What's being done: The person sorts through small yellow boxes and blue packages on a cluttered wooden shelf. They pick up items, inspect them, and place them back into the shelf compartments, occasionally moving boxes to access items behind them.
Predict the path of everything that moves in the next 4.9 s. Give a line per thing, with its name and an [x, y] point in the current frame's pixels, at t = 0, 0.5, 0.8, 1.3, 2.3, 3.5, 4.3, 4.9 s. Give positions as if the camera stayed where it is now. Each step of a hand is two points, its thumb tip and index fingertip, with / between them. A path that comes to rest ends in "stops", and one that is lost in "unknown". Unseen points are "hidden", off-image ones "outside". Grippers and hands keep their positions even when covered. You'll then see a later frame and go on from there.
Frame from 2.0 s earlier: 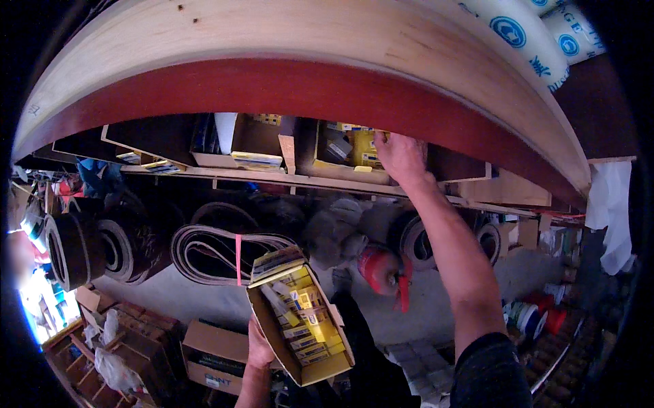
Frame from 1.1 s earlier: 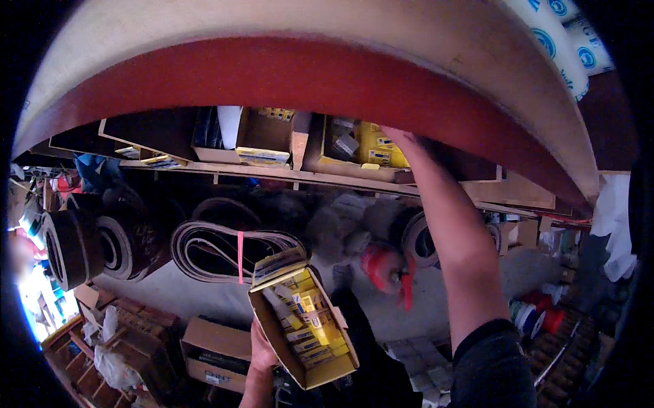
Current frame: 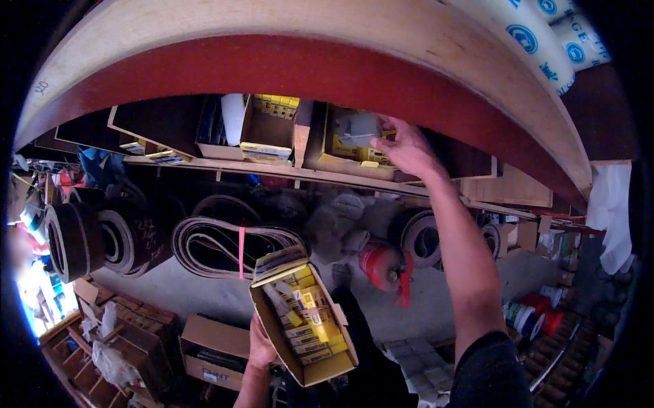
larger open yellow carton of bit packs: [304, 322] [304, 322] [305, 324] [305, 323] [305, 319] [298, 325] [316, 290] [371, 192]
translucent plastic case: [359, 130] [364, 145] [373, 144] [374, 126] hidden hidden hidden hidden
left hand: [294, 327]/[281, 303] [292, 324]/[283, 306] [293, 326]/[283, 307] [293, 326]/[281, 303] [296, 326]/[283, 300] [288, 330]/[275, 306] [296, 304]/[283, 288] [292, 290]/[284, 276]
right hand: [379, 144]/[381, 119] [380, 158]/[379, 127] [394, 151]/[388, 135] [389, 131]/[394, 120] [404, 135]/[401, 121] [401, 130]/[401, 123] [351, 309]/[357, 295] [410, 188]/[405, 186]

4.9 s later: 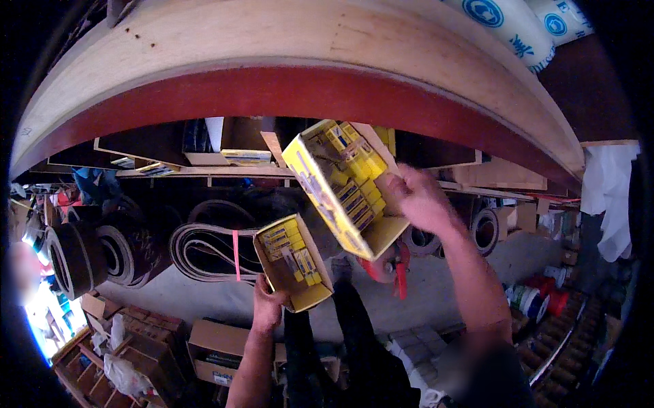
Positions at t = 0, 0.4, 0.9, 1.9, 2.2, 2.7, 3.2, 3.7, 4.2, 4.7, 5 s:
larger open yellow carton of bit packs: [347, 188] [355, 154] [337, 126] stops
smaller open yellow carton of bit packs: [293, 263] [294, 277] [317, 258] [421, 145] stops
yellow plastic bit tube: hidden hidden hidden hidden hidden hidden hidden [471, 149] [477, 192] [471, 189] hidden
left hand: [286, 288]/[278, 275] [289, 303]/[281, 286] [305, 287]/[296, 268] [339, 260]/[332, 259] [325, 316]/[323, 321] [329, 350]/[315, 352] [352, 350]/[344, 353] [376, 342]/[366, 348] [376, 343]/[367, 349] [367, 344]/[358, 350] [365, 346]/[356, 351]
right hand: [391, 179]/[387, 178] [384, 147]/[386, 144] [365, 191]/[368, 173] [387, 149]/[385, 159] [397, 203]/[391, 198] [489, 167]/[486, 161] [453, 82]/[455, 73] [488, 165]/[481, 158] [489, 203]/[490, 187] [484, 202]/[487, 183] [494, 149]/[496, 138]

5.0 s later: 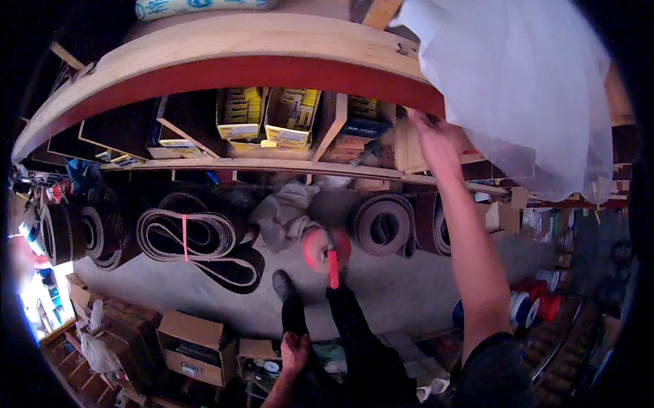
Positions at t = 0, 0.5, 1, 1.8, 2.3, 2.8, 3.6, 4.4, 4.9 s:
open blue carton of yellow packs: [366, 116] [365, 118] [396, 145] [343, 217] [344, 226] [344, 350] hidden outside [338, 340]
yellow plastic bit tube: hidden hidden hidden [361, 233] hidden hidden outside outside [339, 337]
left hand: [306, 337]/[298, 342] [316, 334]/[307, 339] [312, 303]/[304, 305] [349, 250]/[330, 243] [354, 267]/[331, 242] [352, 323]/[323, 292] outside/[274, 404] [310, 402]/[277, 371] [332, 356]/[318, 342]
right hand: [410, 118]/[416, 108] [381, 103]/[383, 105] [417, 152]/[418, 153] [390, 238]/[387, 224] [362, 255]/[363, 244] [366, 307]/[369, 294] unknown

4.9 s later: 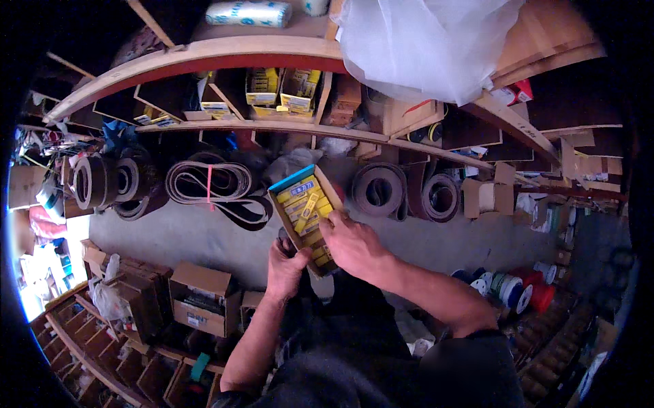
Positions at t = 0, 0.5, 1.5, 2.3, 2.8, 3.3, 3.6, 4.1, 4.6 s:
open blue carton of yellow packs: [311, 218] [319, 218] [316, 225] [325, 226] [328, 220] [346, 212] [352, 189] [364, 129] [344, 84]
yellow plastic bit tube: [316, 234] [324, 225] [321, 230] [330, 230] [333, 226] [346, 219] [348, 199] hidden hidden
left hand: [310, 248]/[301, 240] [314, 239]/[306, 236] [312, 245]/[302, 241] [323, 243]/[312, 239] [326, 240]/[316, 236] [340, 227]/[330, 216] [315, 223]/[319, 230] [319, 244]/[320, 252] [305, 250]/[309, 251]
right hand: [334, 235]/[332, 225] [359, 158]/[363, 154] [373, 104]/[369, 102] [336, 99]/[357, 88] [355, 233]/[351, 226] [364, 229]/[358, 230] [363, 212]/[360, 212] [374, 159]/[374, 159] [363, 78]/[363, 84]

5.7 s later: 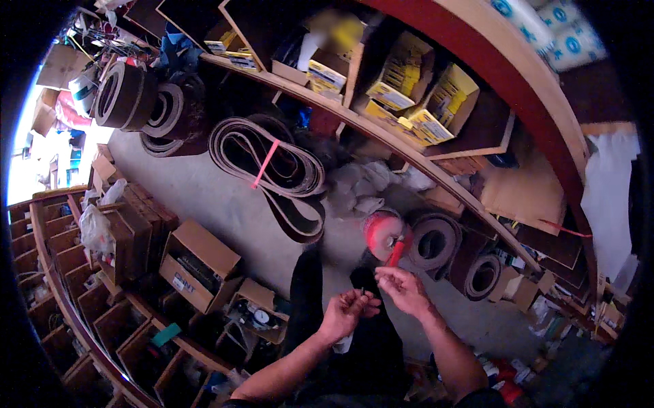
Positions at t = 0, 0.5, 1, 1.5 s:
small metal bit: [363, 292] [303, 281] [301, 273] [287, 275]
left hand: [364, 297]/[370, 296] [308, 289]/[310, 289] [297, 278]/[301, 281] [281, 281]/[285, 283]
right hand: [381, 280]/[377, 272] [305, 280]/[305, 277] [302, 266]/[312, 268] [288, 272]/[302, 271]

